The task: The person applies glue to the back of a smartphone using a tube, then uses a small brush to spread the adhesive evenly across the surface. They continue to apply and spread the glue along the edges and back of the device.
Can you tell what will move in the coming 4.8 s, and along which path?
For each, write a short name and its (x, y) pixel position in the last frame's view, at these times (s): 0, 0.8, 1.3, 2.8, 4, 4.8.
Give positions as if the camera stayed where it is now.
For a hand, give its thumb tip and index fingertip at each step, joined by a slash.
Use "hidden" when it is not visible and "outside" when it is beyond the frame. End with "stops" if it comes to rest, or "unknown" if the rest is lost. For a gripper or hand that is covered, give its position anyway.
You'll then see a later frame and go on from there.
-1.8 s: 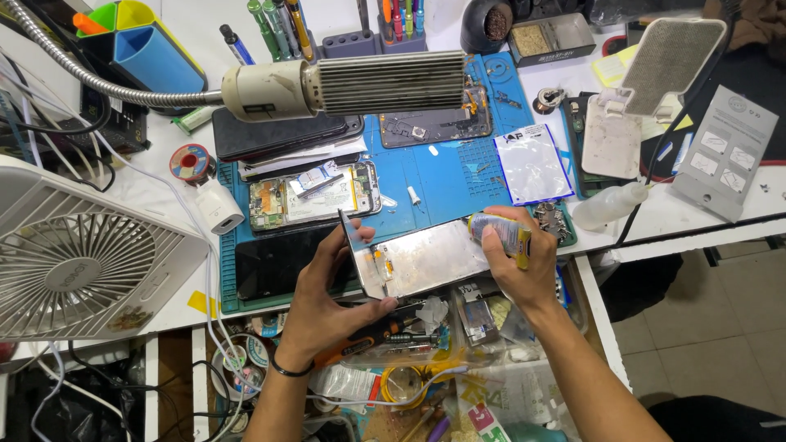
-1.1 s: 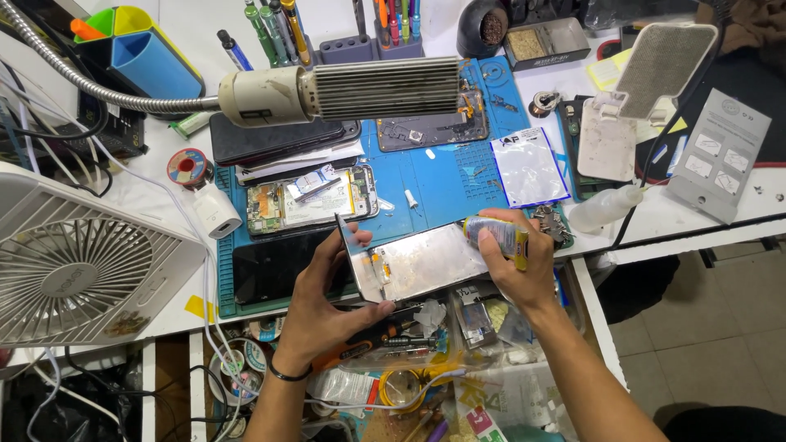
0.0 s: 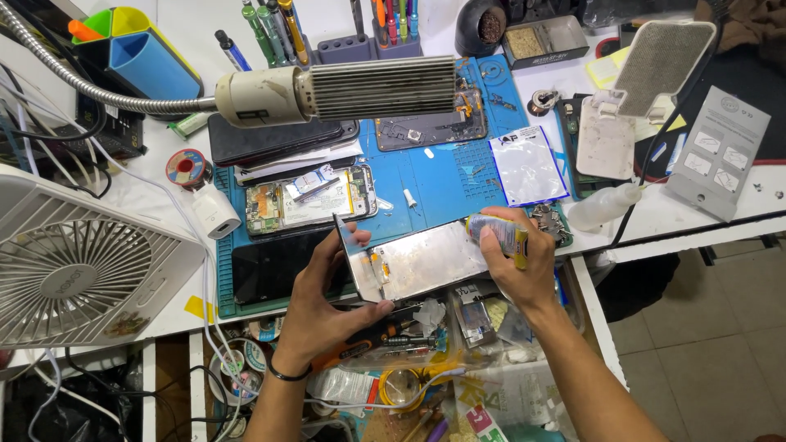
yellow and silver glue tube: (500, 236) (523, 230) (527, 215) (503, 228) stops
right hand: (484, 230)/(480, 213) (506, 221)/(506, 204) (509, 210)/(511, 190) (484, 225)/(481, 207) stops

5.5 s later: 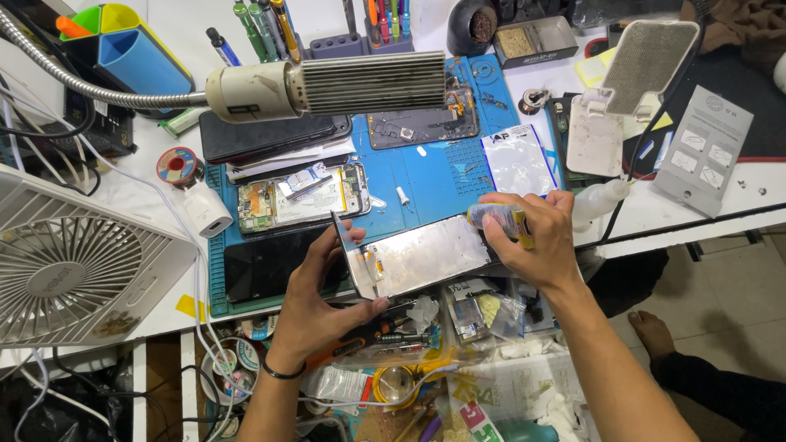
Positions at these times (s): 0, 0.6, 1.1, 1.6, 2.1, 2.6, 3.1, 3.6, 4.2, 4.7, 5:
yellow and silver glue tube: (501, 222) (505, 220) (510, 217) (503, 219) (497, 220) (501, 220) (507, 219) (511, 217) stops
right hand: (484, 220)/(479, 201) (488, 220)/(483, 202) (496, 217)/(488, 201) (488, 221)/(483, 203) (479, 220)/(477, 202) (486, 221)/(483, 203) (493, 218)/(486, 201) (494, 218)/(492, 201) (504, 216)/(494, 202) (493, 217)/(487, 204) (500, 216)/(493, 202)

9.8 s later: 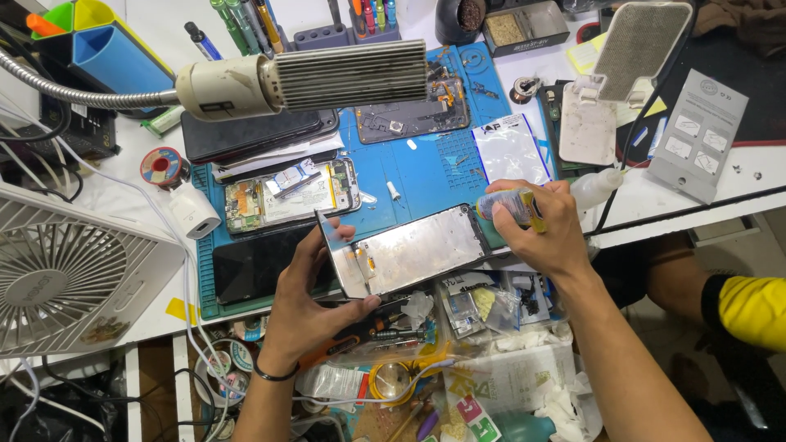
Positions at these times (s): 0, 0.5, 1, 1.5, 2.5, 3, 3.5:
yellow and silver glue tube: (511, 206) (512, 208) (514, 209) (516, 210) (514, 207) (533, 188) (541, 139)
right hand: (496, 208)/(487, 199) (498, 212)/(489, 199) (499, 214)/(488, 200) (501, 215)/(490, 202) (501, 212)/(491, 198) (521, 183)/(515, 161) (524, 134)/(529, 99)

